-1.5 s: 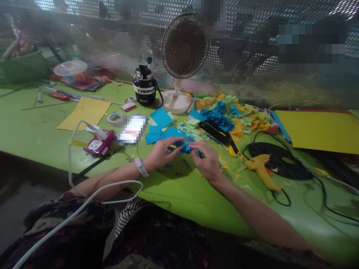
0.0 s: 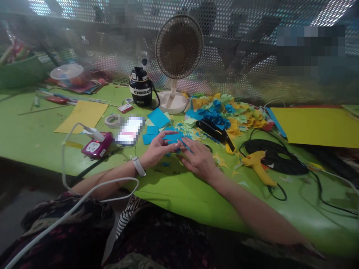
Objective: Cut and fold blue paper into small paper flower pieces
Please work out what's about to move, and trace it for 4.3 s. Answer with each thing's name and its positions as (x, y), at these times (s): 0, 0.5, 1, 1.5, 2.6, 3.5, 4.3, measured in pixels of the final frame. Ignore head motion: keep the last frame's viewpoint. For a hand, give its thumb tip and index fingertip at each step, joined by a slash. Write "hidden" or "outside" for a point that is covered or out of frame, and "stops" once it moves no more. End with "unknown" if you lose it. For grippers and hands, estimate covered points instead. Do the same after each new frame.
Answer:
folded blue paper flower piece: (174, 140) (175, 139) (182, 144) stops
left hand: (179, 144)/(177, 133) (178, 144)/(178, 130) (177, 144)/(181, 136) (178, 148)/(182, 145) (175, 139)/(178, 135) (177, 143)/(180, 141) (177, 145)/(180, 142)
right hand: (180, 156)/(175, 144) (184, 151)/(179, 138) (189, 142)/(187, 140) (183, 148)/(185, 147) (188, 146)/(189, 145) (194, 141)/(190, 139) (191, 144)/(190, 142)

